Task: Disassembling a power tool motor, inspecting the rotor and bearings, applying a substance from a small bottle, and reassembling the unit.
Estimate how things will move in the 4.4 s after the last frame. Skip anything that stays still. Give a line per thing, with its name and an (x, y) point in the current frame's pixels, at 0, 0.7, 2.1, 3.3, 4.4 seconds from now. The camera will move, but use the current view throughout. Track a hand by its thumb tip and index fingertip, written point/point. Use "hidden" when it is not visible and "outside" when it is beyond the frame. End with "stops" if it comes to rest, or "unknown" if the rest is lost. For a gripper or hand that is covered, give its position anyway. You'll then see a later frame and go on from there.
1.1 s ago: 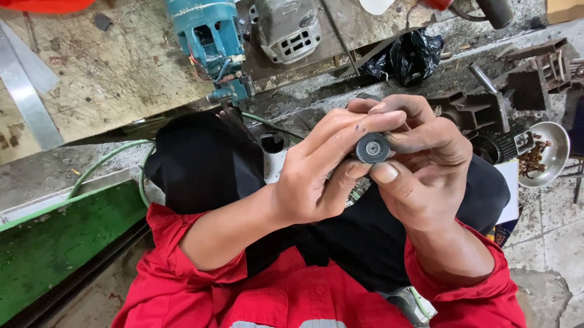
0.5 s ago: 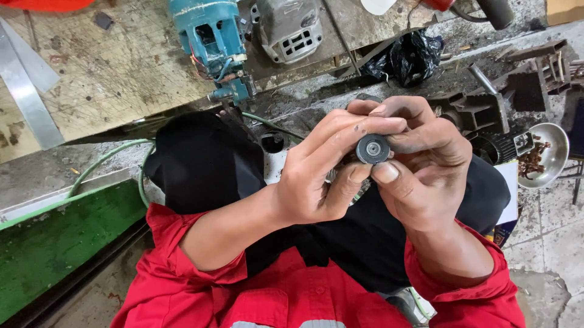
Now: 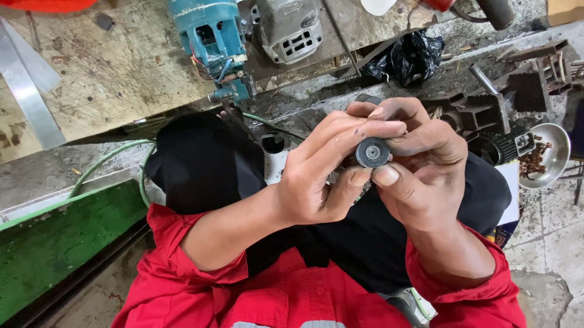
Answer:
motor rotor with bearing and grey end plate: (371, 156) (375, 153) (377, 160) (349, 146) (524, 153)
teal motor housing: (209, 39) (209, 39) (209, 39) (209, 39) (182, 33)
left hand: (363, 171)/(386, 129) (365, 168)/(388, 116) (366, 178)/(390, 128) (292, 116)/(326, 57) (262, 62)/outside
right hand: (383, 174)/(399, 153) (388, 172)/(395, 146) (389, 175)/(400, 157) (366, 207)/(367, 122) (541, 231)/(564, 134)

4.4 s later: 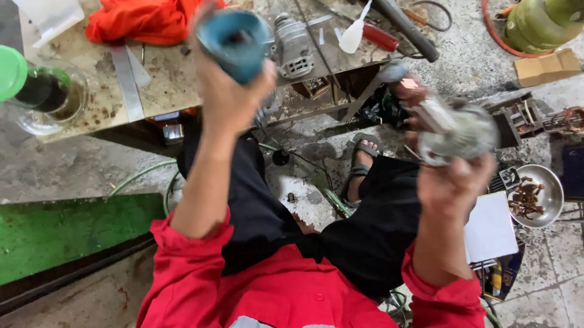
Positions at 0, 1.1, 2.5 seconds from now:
motor rotor with bearing and grey end plate: (440, 118) (378, 189) (379, 186)
teal motor housing: (234, 47) (340, 177) (336, 177)
left hand: (276, 68)/(220, 16) (351, 185)/(355, 148) (355, 208)/(341, 147)
right hand: (454, 163)/(467, 109) (386, 219)/(400, 155) (395, 235)/(406, 142)

